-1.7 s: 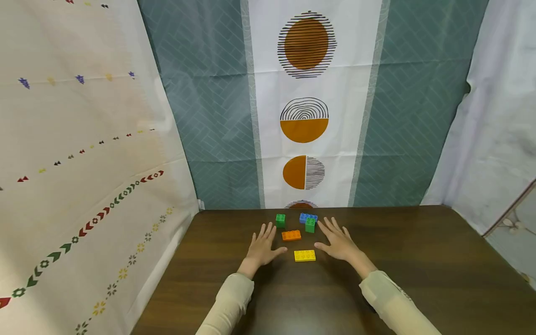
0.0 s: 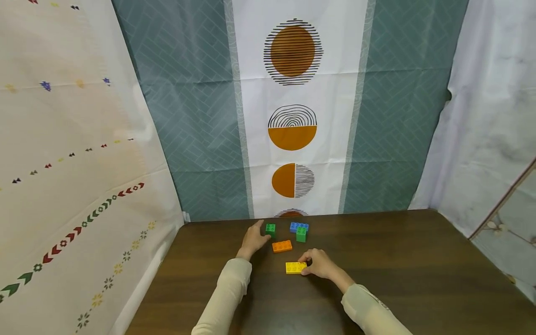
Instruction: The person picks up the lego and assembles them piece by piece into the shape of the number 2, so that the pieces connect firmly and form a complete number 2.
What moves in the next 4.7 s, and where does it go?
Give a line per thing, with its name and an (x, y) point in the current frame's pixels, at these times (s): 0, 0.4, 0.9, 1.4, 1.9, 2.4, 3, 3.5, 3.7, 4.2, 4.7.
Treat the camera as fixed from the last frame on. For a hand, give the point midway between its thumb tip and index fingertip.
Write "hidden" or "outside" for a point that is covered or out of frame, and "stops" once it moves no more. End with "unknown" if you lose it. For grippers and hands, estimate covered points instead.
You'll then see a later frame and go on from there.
green square lego brick: (271, 230) (271, 230) (267, 234) (266, 231) (276, 240) (286, 252) (289, 256) stops
left hand: (265, 229) (270, 230) (266, 233) (266, 232) (276, 241) (284, 251) (289, 256) stops

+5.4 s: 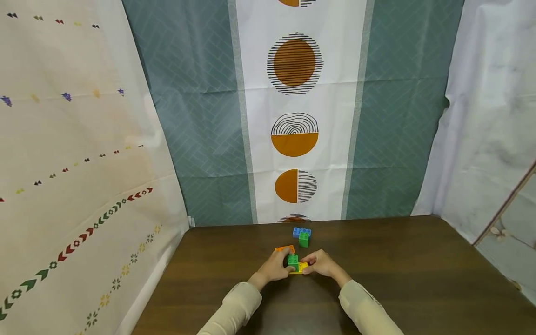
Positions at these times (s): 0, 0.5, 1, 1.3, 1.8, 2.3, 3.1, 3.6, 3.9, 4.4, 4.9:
blue long lego brick: (301, 231) (301, 231) (301, 231) (301, 231) (301, 231) (301, 231) (301, 231) (304, 235) (310, 235) (312, 228) (306, 234)
right hand: (300, 268) (300, 268) (300, 267) (302, 263) (319, 246) (314, 235) (303, 235) (306, 238) (312, 237) (315, 230) (306, 235)

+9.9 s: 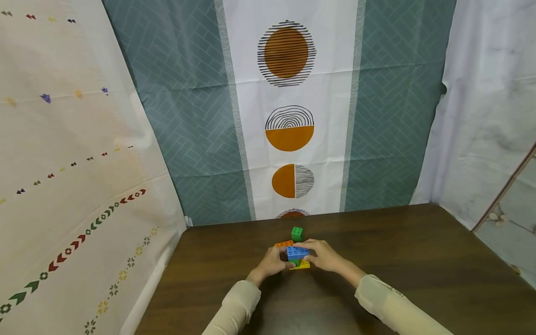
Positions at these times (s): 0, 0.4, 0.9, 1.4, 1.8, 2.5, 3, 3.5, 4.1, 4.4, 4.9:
right hand: (297, 253) (296, 253) (300, 253) (305, 246) (303, 235) (298, 233) (296, 234) (299, 233) (304, 227) (304, 228) (303, 232)

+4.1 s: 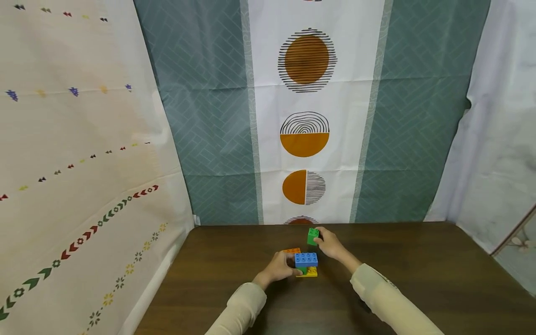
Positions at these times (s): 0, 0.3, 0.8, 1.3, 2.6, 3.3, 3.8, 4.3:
green square lego brick: (313, 236) (315, 238) (314, 242) (314, 248) stops
right hand: (313, 235) (313, 236) (312, 240) (312, 248) (310, 250) stops

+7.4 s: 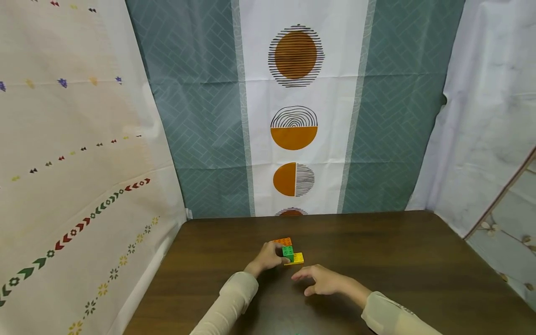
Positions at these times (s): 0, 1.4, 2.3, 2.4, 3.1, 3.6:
yellow flat lego brick: (296, 259) (293, 270) (292, 277) stops
green square lego brick: (288, 253) (285, 263) (284, 270) stops
left hand: (287, 258) (284, 267) (282, 274) stops
right hand: (296, 287) (295, 309) (295, 325) (295, 328) outside outside

